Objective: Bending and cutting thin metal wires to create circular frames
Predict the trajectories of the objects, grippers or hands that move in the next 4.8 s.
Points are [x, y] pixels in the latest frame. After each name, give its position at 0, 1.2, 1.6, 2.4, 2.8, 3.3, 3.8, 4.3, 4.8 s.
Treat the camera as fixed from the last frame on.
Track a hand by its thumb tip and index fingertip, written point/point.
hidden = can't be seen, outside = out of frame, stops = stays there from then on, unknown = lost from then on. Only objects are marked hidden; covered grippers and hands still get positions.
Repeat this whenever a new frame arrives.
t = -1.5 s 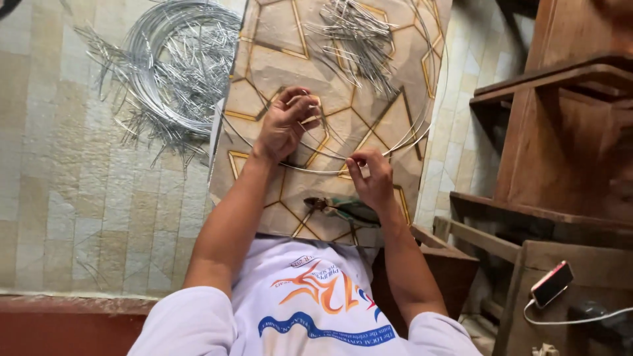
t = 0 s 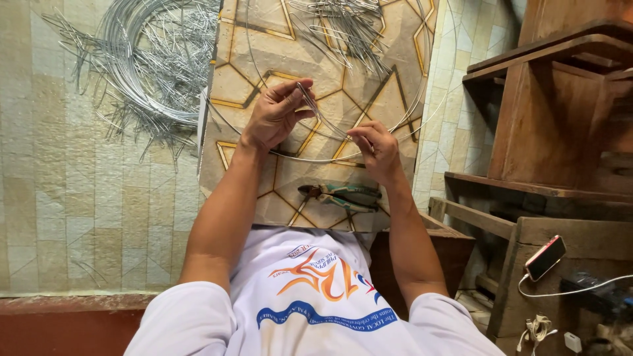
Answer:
large thin wire hoop: [346, 49] [341, 52] [345, 50] [349, 41] [352, 34] [347, 32] [341, 28] [342, 25] [352, 30]
small bunch of short wire pieces: [313, 105] [313, 105] [313, 103] [301, 98] [297, 96] [300, 104] [291, 104] stops
left hand: [299, 93]/[308, 82] [295, 87]/[302, 81] [296, 87]/[303, 81] [339, 130]/[337, 121] [336, 130]/[337, 124] [332, 134]/[336, 125] [325, 131]/[330, 124] [327, 132]/[332, 126] [319, 133]/[331, 125]
right hand: [355, 135]/[347, 134] [343, 134]/[343, 129] [343, 131]/[342, 131] [336, 129]/[336, 129] [339, 131]/[337, 131] [338, 133]/[337, 130] [332, 133]/[330, 128] [343, 132]/[339, 131] [340, 132]/[337, 130]

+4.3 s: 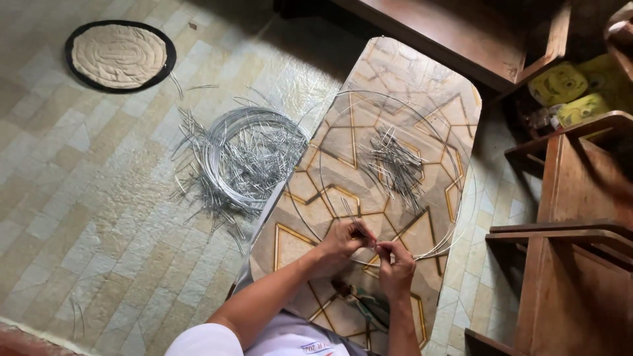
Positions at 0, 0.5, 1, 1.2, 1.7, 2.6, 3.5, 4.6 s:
large thin wire hoop: [398, 173] [404, 178] [408, 181] [410, 180] [426, 170] [408, 183] [394, 185] [387, 185]
small bunch of short wire pieces: [350, 214] [350, 214] [353, 218] [353, 219] [366, 219] [387, 218] [376, 210] [376, 210]
left hand: [368, 243]/[374, 240] [361, 242]/[373, 239] [370, 241]/[374, 241] [369, 242]/[373, 241] [369, 245]/[375, 246] [360, 213]/[365, 214] [378, 242]/[381, 241] [378, 247]/[378, 246]
right hand: [380, 248]/[377, 247] [378, 247]/[376, 245] [380, 250]/[376, 246] [381, 249]/[376, 245] [378, 246]/[373, 242] [378, 247]/[376, 246] [392, 243]/[420, 244] [382, 240]/[388, 243]

